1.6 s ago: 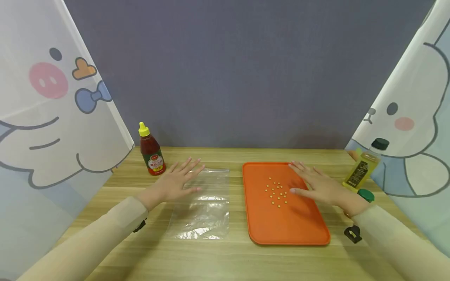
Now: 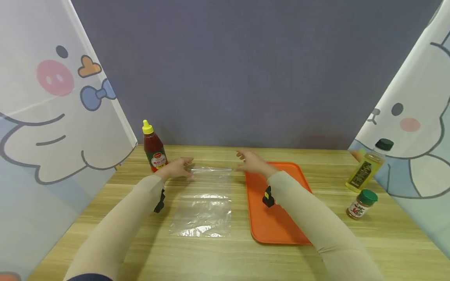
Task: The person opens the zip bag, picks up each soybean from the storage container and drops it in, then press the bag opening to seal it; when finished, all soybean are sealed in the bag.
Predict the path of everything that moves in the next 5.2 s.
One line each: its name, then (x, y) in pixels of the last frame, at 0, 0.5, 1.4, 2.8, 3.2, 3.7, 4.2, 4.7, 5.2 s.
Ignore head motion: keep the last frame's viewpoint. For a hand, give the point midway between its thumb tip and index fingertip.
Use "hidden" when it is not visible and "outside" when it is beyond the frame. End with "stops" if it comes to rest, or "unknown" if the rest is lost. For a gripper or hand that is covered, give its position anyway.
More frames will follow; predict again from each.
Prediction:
clear plastic zip bag: (205, 201) (206, 203) (208, 199) (213, 198) (213, 199) stops
left hand: (191, 168) (191, 171) (191, 168) (205, 171) (208, 175) (210, 177) (216, 179) stops
right hand: (234, 160) (230, 171) (228, 167) (225, 173) (221, 173) stops

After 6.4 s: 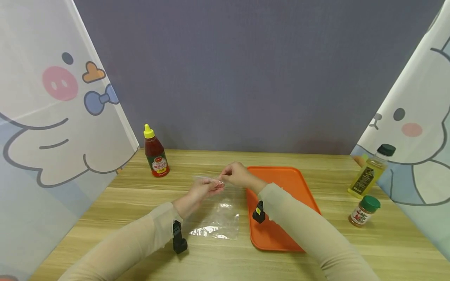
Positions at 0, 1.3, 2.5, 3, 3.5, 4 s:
left hand: (218, 187) (218, 198) (222, 208) (210, 186) (208, 175) (208, 176)
right hand: (218, 181) (219, 171) (222, 168) (222, 171) (220, 173) (222, 176)

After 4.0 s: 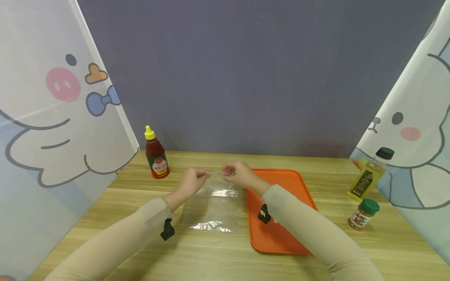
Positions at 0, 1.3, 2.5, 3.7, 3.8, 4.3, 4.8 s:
right hand: (222, 178) (232, 181) (244, 181) (230, 176) (233, 174) (266, 177) (274, 188)

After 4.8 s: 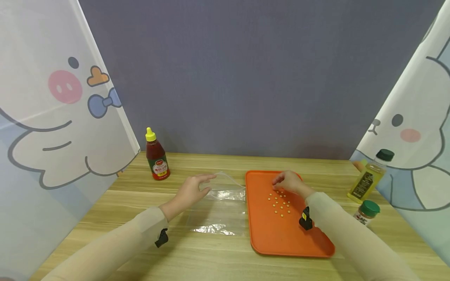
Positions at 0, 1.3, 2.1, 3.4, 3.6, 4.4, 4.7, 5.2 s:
soybean: (274, 187) (235, 169) hidden hidden hidden hidden hidden hidden
soybean: (282, 192) hidden hidden (281, 191) (281, 191) (275, 177) (257, 174) (229, 177)
right hand: (274, 189) (235, 173) (227, 177) (284, 195) (283, 196) (275, 182) (257, 178) (229, 180)

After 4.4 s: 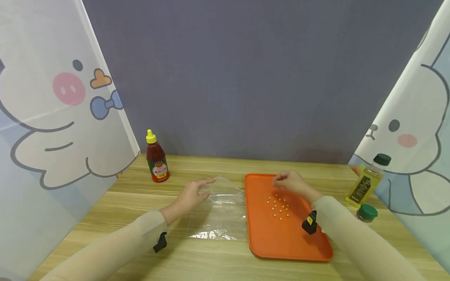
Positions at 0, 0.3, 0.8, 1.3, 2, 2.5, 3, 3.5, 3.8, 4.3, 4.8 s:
soybean: (274, 180) (256, 177) (228, 180) (222, 181) hidden hidden hidden hidden hidden hidden hidden
soybean: (277, 195) (277, 195) (277, 195) (277, 195) (277, 195) (277, 195) (277, 195) (276, 194) (276, 188) (263, 177) (241, 175)
right hand: (274, 185) (256, 181) (228, 183) (221, 184) (233, 178) (265, 183) (276, 198) (278, 198) (278, 192) (264, 180) (241, 178)

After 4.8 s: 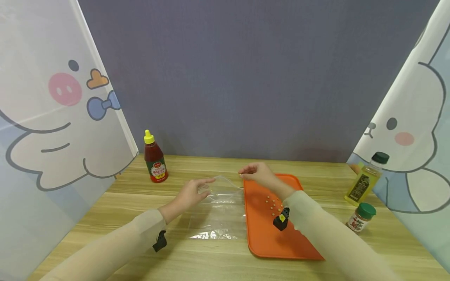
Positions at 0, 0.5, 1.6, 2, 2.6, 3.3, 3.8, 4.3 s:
soybean: (240, 174) (222, 178) hidden hidden hidden hidden hidden hidden
soybean: (268, 197) (268, 197) (268, 197) (268, 197) (268, 197) (267, 195) (255, 178) (230, 180)
right hand: (239, 177) (221, 183) (249, 175) (268, 184) (272, 198) (269, 200) (255, 182) (229, 182)

